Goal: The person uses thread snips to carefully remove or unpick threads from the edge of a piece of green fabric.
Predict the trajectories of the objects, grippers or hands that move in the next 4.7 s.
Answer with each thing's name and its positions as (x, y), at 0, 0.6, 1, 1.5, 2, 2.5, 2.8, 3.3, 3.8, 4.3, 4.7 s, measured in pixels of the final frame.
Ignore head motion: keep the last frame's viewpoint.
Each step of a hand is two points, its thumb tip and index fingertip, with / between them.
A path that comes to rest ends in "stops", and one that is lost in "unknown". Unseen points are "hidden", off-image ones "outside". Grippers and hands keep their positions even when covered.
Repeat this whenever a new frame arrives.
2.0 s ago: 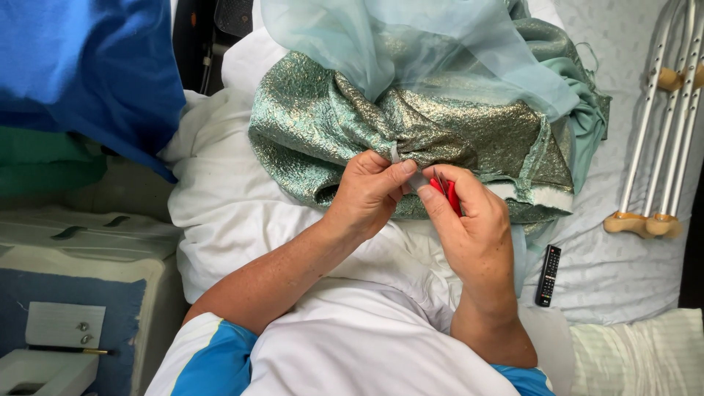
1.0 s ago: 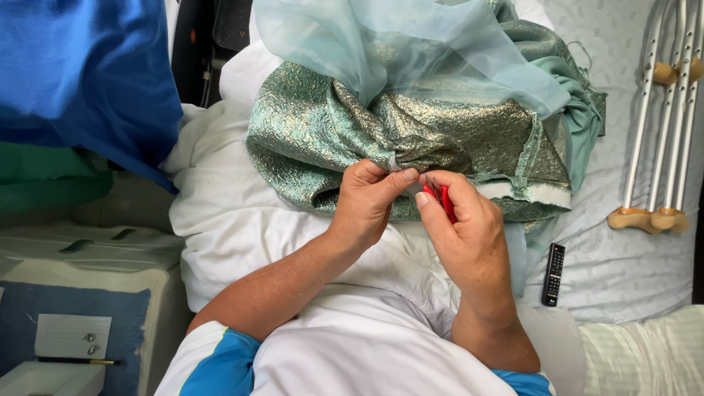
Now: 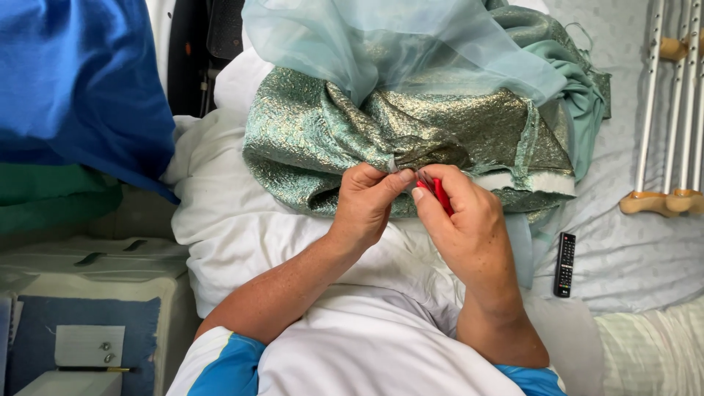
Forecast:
left hand: (409, 179)/(409, 165) (411, 178)/(412, 162) (413, 179)/(412, 163) (417, 178)/(416, 168) (419, 177)/(412, 183) (417, 181)/(412, 183) (422, 180)/(415, 186) (421, 182)/(418, 178) (418, 185)/(415, 178) (413, 181)/(411, 171) (404, 176)/(400, 174)
right hand: (420, 193)/(416, 182) (418, 194)/(415, 183) (418, 193)/(417, 180) (420, 192)/(420, 183) (421, 191)/(419, 186) (422, 194)/(419, 187) (429, 189)/(416, 188) (439, 187)/(417, 185) (430, 185)/(415, 186) (438, 181)/(418, 186) (427, 194)/(417, 183)

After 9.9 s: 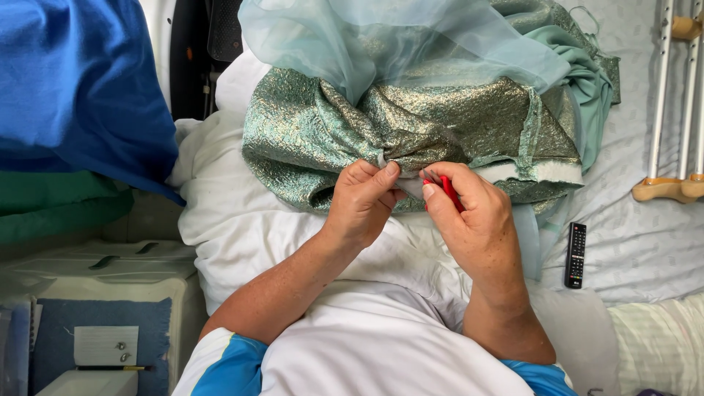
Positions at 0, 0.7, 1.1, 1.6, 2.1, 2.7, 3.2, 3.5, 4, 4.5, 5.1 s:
left hand: (389, 168)/(392, 174) (388, 168)/(387, 172) (404, 165)/(401, 164) (387, 160)/(395, 164) (409, 174)/(396, 157) (410, 173)/(393, 153) (416, 177)/(400, 157) (415, 176)/(400, 157) (416, 177)/(401, 158) (414, 177)/(400, 160) (417, 175)/(403, 167)
right hand: (429, 189)/(421, 181) (429, 190)/(423, 178) (429, 193)/(422, 178) (434, 195)/(439, 158) (430, 194)/(437, 161) (440, 192)/(448, 160) (429, 197)/(427, 184) stops

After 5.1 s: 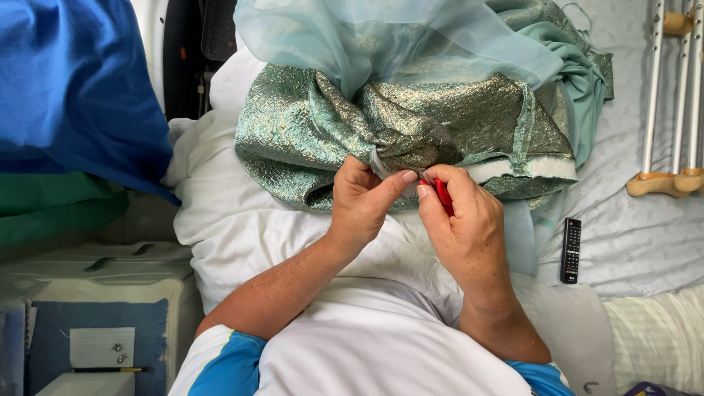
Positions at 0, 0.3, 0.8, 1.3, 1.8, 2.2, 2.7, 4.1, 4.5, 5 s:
left hand: (413, 174)/(398, 165) (414, 174)/(400, 166) (412, 174)/(398, 166) (410, 173)/(394, 165) (413, 176)/(399, 168) (416, 179)/(401, 172) (411, 182)/(395, 175) (400, 175)/(385, 161) stops

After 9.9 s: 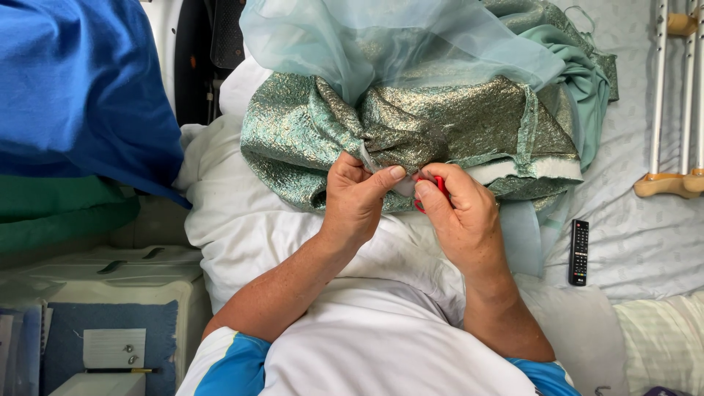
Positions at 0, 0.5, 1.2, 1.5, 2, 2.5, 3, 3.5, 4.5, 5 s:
left hand: (403, 170)/(387, 155) (402, 169)/(388, 154) (400, 169)/(386, 157) (400, 169)/(386, 157) (389, 166)/(381, 156) stops

